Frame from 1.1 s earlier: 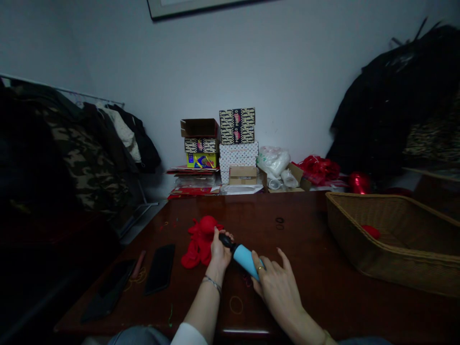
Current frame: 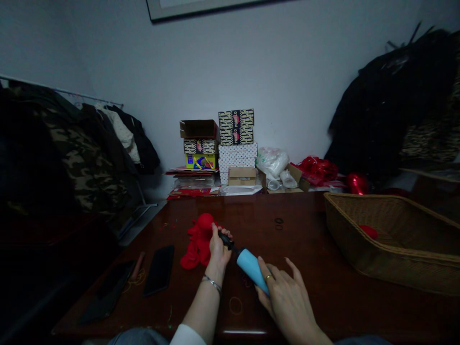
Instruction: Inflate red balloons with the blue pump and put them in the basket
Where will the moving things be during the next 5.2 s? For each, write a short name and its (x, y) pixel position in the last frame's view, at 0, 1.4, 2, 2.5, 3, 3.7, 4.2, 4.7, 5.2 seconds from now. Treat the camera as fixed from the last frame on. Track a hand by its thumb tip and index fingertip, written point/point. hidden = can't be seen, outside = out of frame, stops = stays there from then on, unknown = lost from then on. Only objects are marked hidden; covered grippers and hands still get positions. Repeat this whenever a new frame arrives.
blue hand pump: (250, 265) (247, 265) (256, 277) (253, 272) (249, 264) (256, 277) (249, 265) (249, 267) (263, 279)
red balloon: (206, 223) (207, 229) (199, 229) (206, 229) (208, 229) (197, 228) (206, 224) (205, 225) (202, 223)
left hand: (215, 224)/(220, 229) (215, 230)/(222, 235) (207, 227)/(212, 232) (214, 229)/(220, 235) (215, 229)/(223, 231) (206, 226)/(210, 230) (216, 228)/(221, 231) (214, 227)/(218, 231) (210, 225)/(214, 229)
right hand: (263, 283)/(258, 259) (258, 281)/(254, 258) (270, 295)/(263, 270) (267, 291)/(260, 266) (260, 280)/(257, 259) (270, 295)/(263, 270) (259, 282)/(256, 259) (260, 285)/(257, 261) (277, 297)/(270, 272)

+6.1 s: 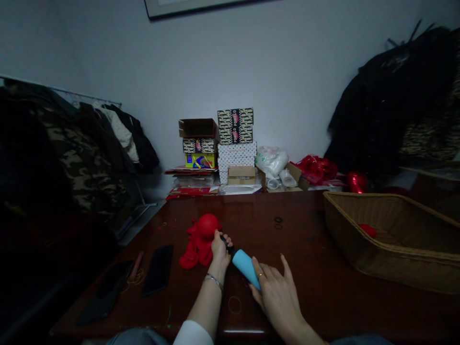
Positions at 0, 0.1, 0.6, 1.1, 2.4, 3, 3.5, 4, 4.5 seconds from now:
blue hand pump: (245, 265) (248, 268) (258, 276) (246, 262) (246, 260) (255, 275) (256, 273) (245, 262) (256, 279)
red balloon: (208, 226) (206, 224) (202, 221) (212, 224) (213, 219) (198, 220) (202, 220) (209, 224) (198, 224)
left hand: (218, 229)/(221, 234) (215, 230)/(219, 234) (213, 225)/(216, 230) (222, 229)/(226, 236) (222, 228)/(225, 234) (209, 223)/(212, 228) (213, 226)/(216, 230) (221, 229)/(224, 235) (208, 225)/(210, 231)
right hand: (255, 281)/(253, 258) (258, 286)/(255, 262) (269, 294)/(265, 270) (253, 278)/(254, 256) (251, 276)/(253, 254) (265, 294)/(263, 269) (265, 289)/(264, 266) (251, 277)/(253, 256) (265, 299)/(264, 272)

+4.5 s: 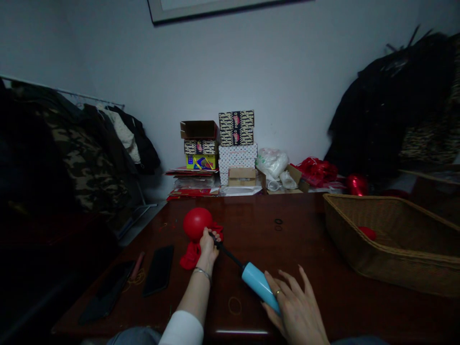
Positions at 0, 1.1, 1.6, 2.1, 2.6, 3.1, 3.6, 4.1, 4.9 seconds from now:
blue hand pump: (256, 280) (246, 268) (259, 281) (245, 262) (250, 273) (255, 277) (241, 260) (249, 270) (250, 265)
red balloon: (198, 224) hidden (198, 224) (210, 223) (200, 224) (195, 222) (207, 221) (200, 223) (202, 218)
right hand: (265, 299)/(264, 272) (254, 284)/(254, 261) (269, 299)/(266, 273) (252, 278)/(253, 257) (258, 290)/(257, 266) (264, 293)/(262, 269) (246, 274)/(248, 255) (257, 287)/(256, 264) (258, 279)/(257, 258)

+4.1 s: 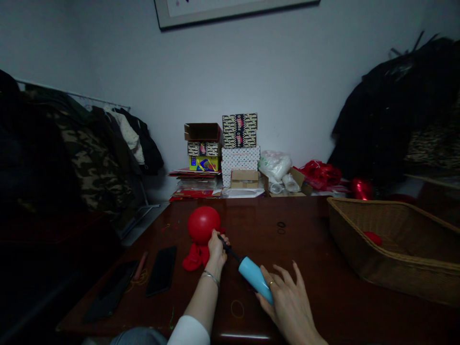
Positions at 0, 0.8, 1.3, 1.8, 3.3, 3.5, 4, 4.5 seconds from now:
blue hand pump: (252, 273) (254, 267) (249, 259) (262, 276) (263, 280) (263, 278) (247, 258) (258, 274)
right hand: (261, 290)/(260, 267) (262, 282)/(261, 261) (256, 275)/(256, 255) (272, 297)/(270, 270) (274, 300)/(271, 272) (272, 296)/(270, 270) (254, 272)/(255, 253) (267, 293)/(266, 267)

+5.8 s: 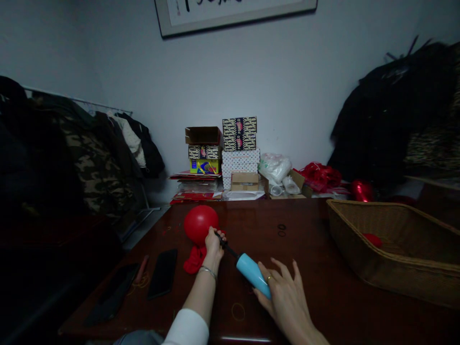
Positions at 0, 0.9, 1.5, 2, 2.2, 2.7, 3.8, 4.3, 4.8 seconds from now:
blue hand pump: (250, 270) (245, 255) (257, 272) (258, 270) (252, 262) (249, 260) (254, 259) (257, 268) (267, 277)
red balloon: (201, 225) (212, 219) (200, 218) (206, 217) (205, 222) (204, 223) (214, 220) (207, 223) (207, 218)
left hand: (213, 226)/(215, 230) (223, 223)/(226, 229) (214, 221)/(217, 227) (217, 221)/(221, 227) (222, 222)/(227, 230) (224, 223)/(228, 231) (226, 222)/(232, 231) (220, 222)/(224, 230) (219, 218)/(221, 226)
right hand: (259, 288)/(258, 264) (253, 268)/(253, 250) (267, 291)/(264, 266) (268, 287)/(266, 264) (261, 278)/(260, 257) (258, 276)/(258, 255) (263, 273)/(261, 254) (267, 284)/(265, 262) (278, 296)/(274, 270)

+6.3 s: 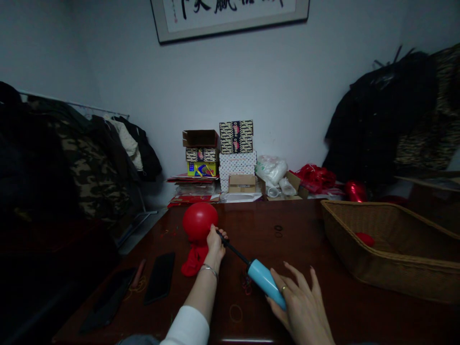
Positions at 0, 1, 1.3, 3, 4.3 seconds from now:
blue hand pump: (263, 278) (256, 273) (263, 278) (255, 267) (262, 278)
right hand: (273, 296)/(269, 270) (265, 291)/(263, 266) (273, 298)/(272, 273) (263, 281)/(262, 261) (269, 296)/(268, 271)

